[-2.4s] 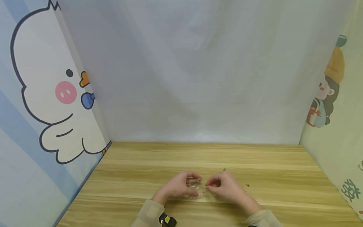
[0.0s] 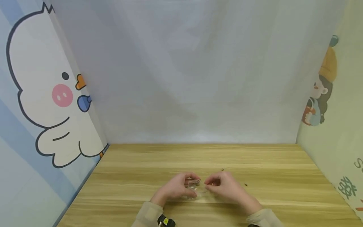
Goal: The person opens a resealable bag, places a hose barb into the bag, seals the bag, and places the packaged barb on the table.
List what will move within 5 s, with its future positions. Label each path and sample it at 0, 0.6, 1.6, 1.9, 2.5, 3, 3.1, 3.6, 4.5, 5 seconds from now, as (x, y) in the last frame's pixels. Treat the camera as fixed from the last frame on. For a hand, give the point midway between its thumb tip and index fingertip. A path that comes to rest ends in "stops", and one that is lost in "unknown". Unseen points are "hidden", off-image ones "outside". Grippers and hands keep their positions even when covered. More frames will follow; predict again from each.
right hand: (202, 181) (215, 178) (230, 173) (235, 171) (239, 177) (239, 180) stops

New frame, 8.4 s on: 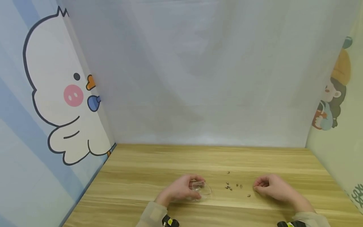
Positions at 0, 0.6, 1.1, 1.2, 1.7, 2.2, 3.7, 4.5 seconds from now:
tiny dark metal hose barb: (254, 188) (249, 184) (239, 184) (237, 185) (227, 187) (219, 188) (209, 188) (207, 189)
right hand: (248, 184) (243, 181) (235, 181) (232, 182) (223, 184) (216, 185) (206, 185) (203, 186)

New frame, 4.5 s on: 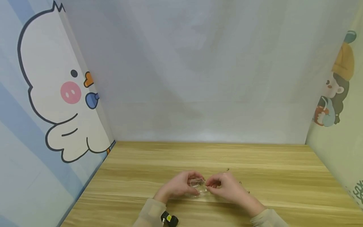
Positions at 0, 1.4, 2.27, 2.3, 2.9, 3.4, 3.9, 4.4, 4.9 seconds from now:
right hand: (203, 183) (203, 183) (204, 183) (204, 183) (206, 182) (217, 176) (225, 176) (231, 177) (236, 181)

